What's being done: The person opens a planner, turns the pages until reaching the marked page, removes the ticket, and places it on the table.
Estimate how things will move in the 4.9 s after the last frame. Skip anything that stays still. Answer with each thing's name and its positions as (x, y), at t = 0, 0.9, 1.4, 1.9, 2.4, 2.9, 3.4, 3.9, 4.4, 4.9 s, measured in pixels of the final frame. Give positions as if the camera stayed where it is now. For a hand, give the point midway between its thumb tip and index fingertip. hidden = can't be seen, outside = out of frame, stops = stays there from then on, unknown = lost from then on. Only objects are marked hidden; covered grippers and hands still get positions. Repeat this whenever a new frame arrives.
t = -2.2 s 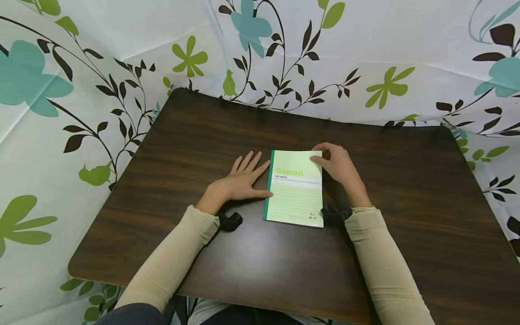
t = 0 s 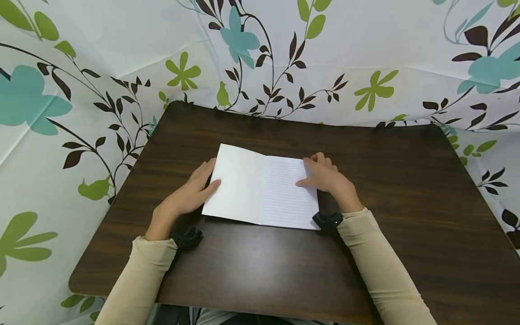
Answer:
left hand: (213, 170) (213, 181) unknown
right hand: (299, 171) (302, 170) (298, 170) (275, 166) (255, 182) (236, 192) (232, 205) (230, 214) (235, 208) (263, 182)

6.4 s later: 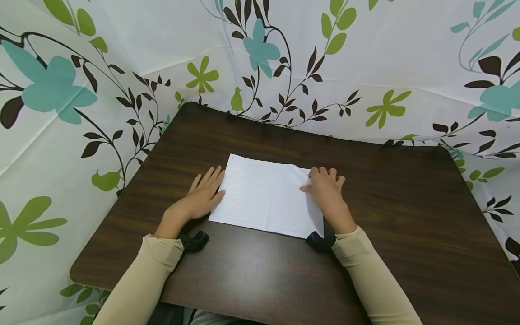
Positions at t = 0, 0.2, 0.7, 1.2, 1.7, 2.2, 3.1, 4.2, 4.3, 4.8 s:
right hand: (306, 183) (309, 185) (316, 175) (308, 183) (290, 178) (269, 202) (252, 213) (273, 194) (283, 188) (307, 181)

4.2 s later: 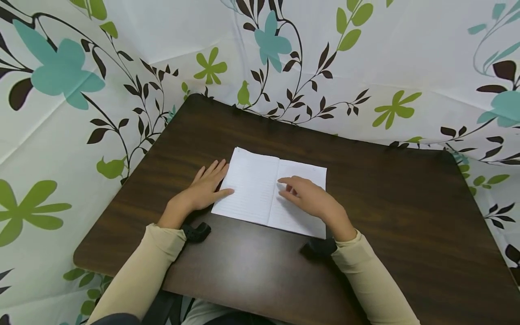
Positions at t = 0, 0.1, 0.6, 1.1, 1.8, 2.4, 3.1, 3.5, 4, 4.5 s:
right hand: (278, 190) (287, 184) (311, 179) (312, 180) (312, 188) (314, 173) (312, 156) (287, 176) (274, 198) (260, 205)

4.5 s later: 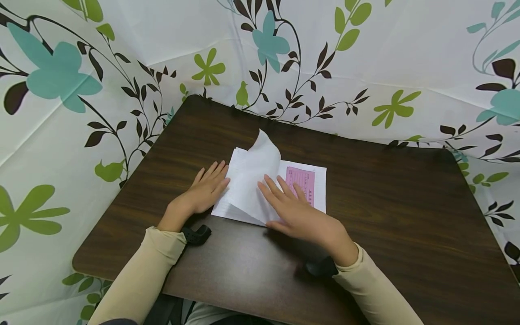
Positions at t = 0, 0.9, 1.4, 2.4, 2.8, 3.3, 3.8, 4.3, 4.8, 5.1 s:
pink paper ticket: (301, 187) (301, 187) (301, 187) (305, 199) (304, 199) (311, 195) (351, 202) (361, 213) stops
left hand: (224, 172) (225, 177) (226, 177) (226, 170) (224, 170) (221, 172) (222, 173) (222, 174) (226, 172) (236, 163)
right hand: (260, 206) (277, 196) (309, 176) (313, 177) (313, 183) (325, 182) (362, 185) unknown

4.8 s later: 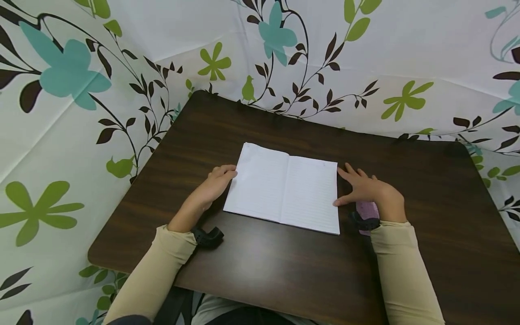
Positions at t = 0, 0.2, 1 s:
green-covered lined notebook: (284, 189) (287, 186) (323, 180)
left hand: (233, 168) (243, 159) (332, 179)
right hand: (337, 187) (338, 186) (350, 165)

